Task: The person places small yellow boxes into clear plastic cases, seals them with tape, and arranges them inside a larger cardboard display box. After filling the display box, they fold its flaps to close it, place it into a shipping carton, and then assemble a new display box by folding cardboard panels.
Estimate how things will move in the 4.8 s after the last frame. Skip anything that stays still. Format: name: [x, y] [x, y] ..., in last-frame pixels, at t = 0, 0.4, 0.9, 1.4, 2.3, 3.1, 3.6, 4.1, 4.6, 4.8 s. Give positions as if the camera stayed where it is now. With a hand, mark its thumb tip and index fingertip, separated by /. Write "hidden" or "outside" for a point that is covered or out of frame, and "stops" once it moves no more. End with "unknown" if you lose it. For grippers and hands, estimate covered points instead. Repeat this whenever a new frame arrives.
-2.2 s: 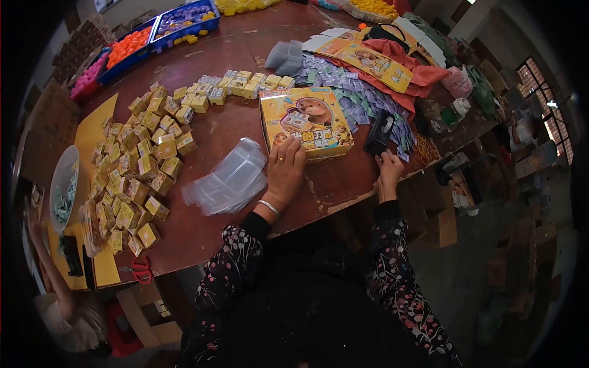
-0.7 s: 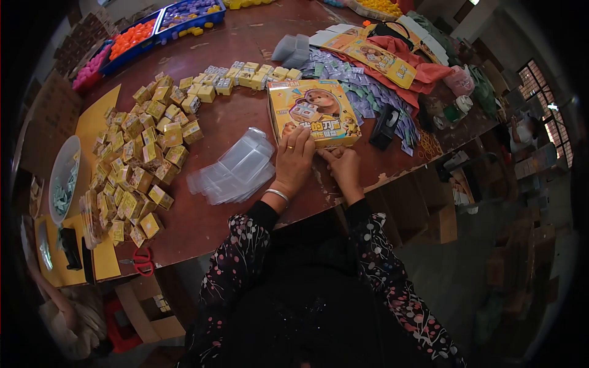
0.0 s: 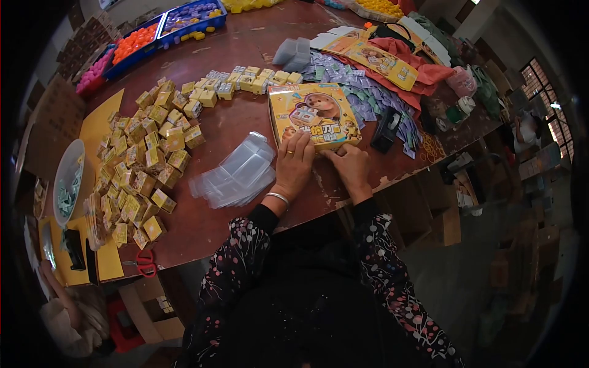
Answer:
closed yellow display box with dog picture: [314, 117] [314, 117] [321, 117] [382, 110] [421, 242] [369, 215] [368, 215] [354, 211] [346, 212] hidden
left hand: [311, 154]/[312, 142] [309, 142]/[293, 121] [293, 123]/[289, 117] [326, 123]/[332, 111] [373, 191]/[379, 182] [337, 243]/[342, 244] [339, 225]/[343, 218] [327, 226]/[333, 219] [332, 229]/[331, 227] [337, 227]/[341, 221]
right hand: [323, 152]/[340, 158] [373, 101]/[365, 114] [357, 115]/[348, 114] [477, 155]/[440, 127] [434, 264]/[426, 255] [384, 230]/[378, 227] [386, 225]/[378, 222] [364, 221]/[358, 218] [351, 212]/[348, 210] [349, 210]/[346, 208]

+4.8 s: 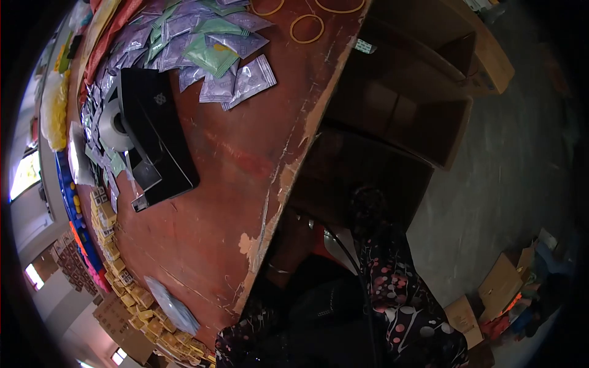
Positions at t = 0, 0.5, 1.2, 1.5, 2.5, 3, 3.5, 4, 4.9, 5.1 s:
foldable display box with white flaps: [98, 23] [98, 23] [98, 23] [98, 23] [98, 23] [98, 23] [97, 33] [119, 17] hidden hidden
yellow keychain toy with pale buttons: hidden hidden [124, 169] [124, 169] [124, 169] [100, 223] [99, 231] stops
left hand: [310, 226]/[310, 210] [319, 229]/[319, 212] [272, 329]/[268, 312] [235, 359]/[228, 353] [222, 344]/[216, 340] [214, 345]/[208, 339] [205, 341]/[200, 334] [191, 327]/[189, 319] outside unknown
right hand: [325, 152]/[323, 148] [320, 153]/[320, 147] [236, 305]/[223, 272] [129, 307]/[130, 296] [122, 297]/[118, 291] [104, 259]/[98, 244] [51, 138]/[53, 115] [77, 97]/[80, 83] unknown

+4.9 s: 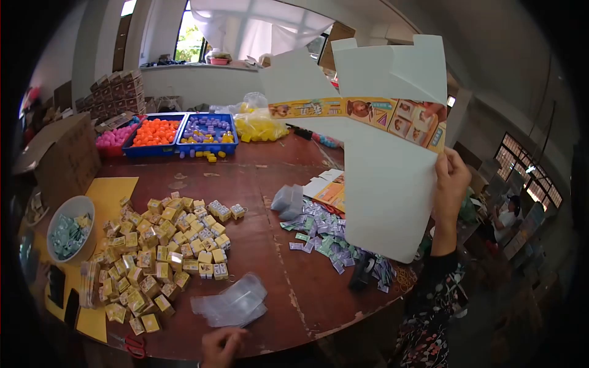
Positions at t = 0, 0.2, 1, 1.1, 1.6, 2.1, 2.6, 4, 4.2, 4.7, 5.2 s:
foldable display box with white flaps: [382, 129] [362, 161] [379, 225] [372, 222] [387, 274] [356, 296] [302, 348] [272, 362] [274, 362] outside outside
left hand: [239, 332]/[246, 327] [250, 312]/[285, 265] [324, 259]/[355, 263] [330, 255]/[357, 251] [362, 298]/[403, 269] [255, 293]/[325, 308] [229, 351]/[245, 334] [241, 367]/[226, 338] [243, 366]/[228, 339] [258, 367]/[241, 337] outside/[235, 342]
right hand: [440, 152]/[435, 146] [455, 235]/[444, 220] [360, 362]/[373, 353] [360, 353]/[373, 342] [482, 363]/[473, 325] outside/[403, 337] outside [300, 355]/[308, 309] [305, 349]/[312, 310] outside/[261, 326] outside/[253, 324]

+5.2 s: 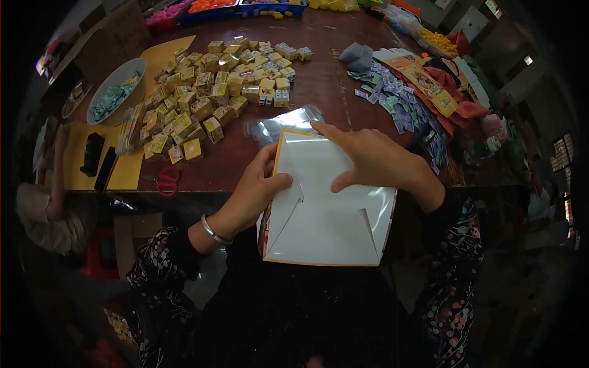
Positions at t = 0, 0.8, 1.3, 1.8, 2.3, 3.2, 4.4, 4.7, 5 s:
foldable display box with white flaps: [329, 200] [335, 197] [468, 42] [375, 120] [383, 117] [394, 106] stops
left hand: [290, 180]/[289, 149] [273, 165]/[303, 176] outside [343, 155]/[351, 147] [352, 150]/[356, 146] [287, 160]/[288, 137] [286, 158]/[284, 146] [300, 146]/[291, 117] [290, 130]/[283, 110]
right hand: [339, 190]/[318, 124] [345, 145]/[346, 151] unknown

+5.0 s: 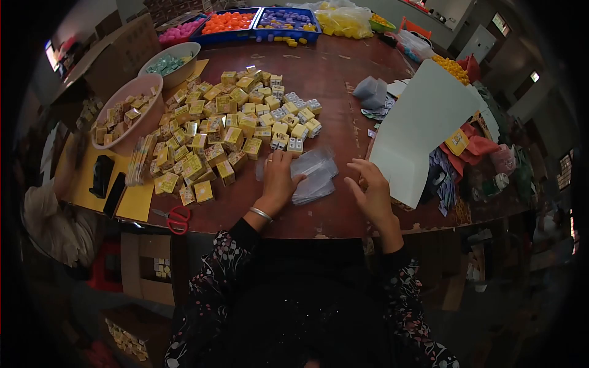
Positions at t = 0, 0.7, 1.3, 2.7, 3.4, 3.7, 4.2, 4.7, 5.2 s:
clear plastic case: hidden [310, 182] [308, 221] [217, 243] [203, 225] [211, 227] [232, 230] [240, 236] [263, 235]
small yellow box: [225, 172] [225, 172] [225, 172] [226, 172] [254, 208] [257, 187] [259, 201] [264, 218] [280, 221]
left hand: [302, 177]/[296, 157] [295, 188]/[297, 179] [303, 238]/[307, 203] [226, 253]/[224, 226] [204, 239]/[199, 214] [216, 238]/[208, 211] [242, 243]/[231, 209] [250, 246]/[241, 214] [263, 245]/[257, 210]
right hand: [348, 181]/[350, 165] [341, 192]/[336, 180] [324, 239]/[311, 211] [230, 183]/[228, 163] [255, 214]/[246, 201] [256, 201]/[258, 179] [264, 216]/[261, 194] [268, 226]/[258, 208] [281, 224]/[294, 212]

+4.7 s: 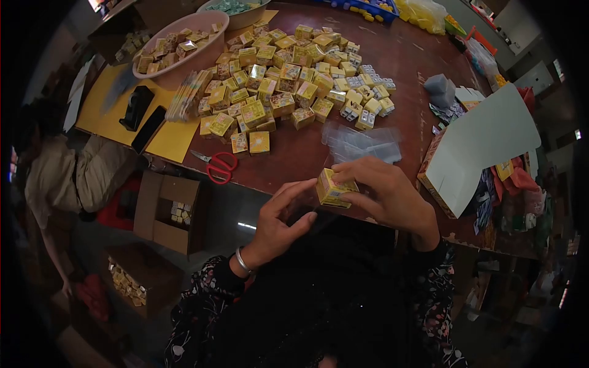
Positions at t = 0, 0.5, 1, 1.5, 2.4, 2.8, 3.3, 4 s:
clear plastic case: [306, 202] [332, 207] [349, 207] [352, 204] [337, 238] [339, 238] [342, 240] [353, 212]
small yellow box: [336, 189] [353, 196] [363, 197] [362, 197] [340, 232] [341, 234] [346, 236] [358, 207]
left hand: [314, 216]/[314, 178] [329, 218]/[331, 178] [336, 218]/[335, 177] [340, 213]/[340, 175] [330, 232]/[331, 226] [335, 233]/[340, 226] [336, 238]/[341, 228] [341, 219]/[345, 199]
right hand: [344, 200]/[341, 177] [356, 201]/[372, 191] [363, 201]/[369, 191] [376, 204]/[391, 161] [346, 233]/[351, 227] [344, 233]/[347, 228] [350, 232]/[352, 232] [485, 216]/[482, 215]

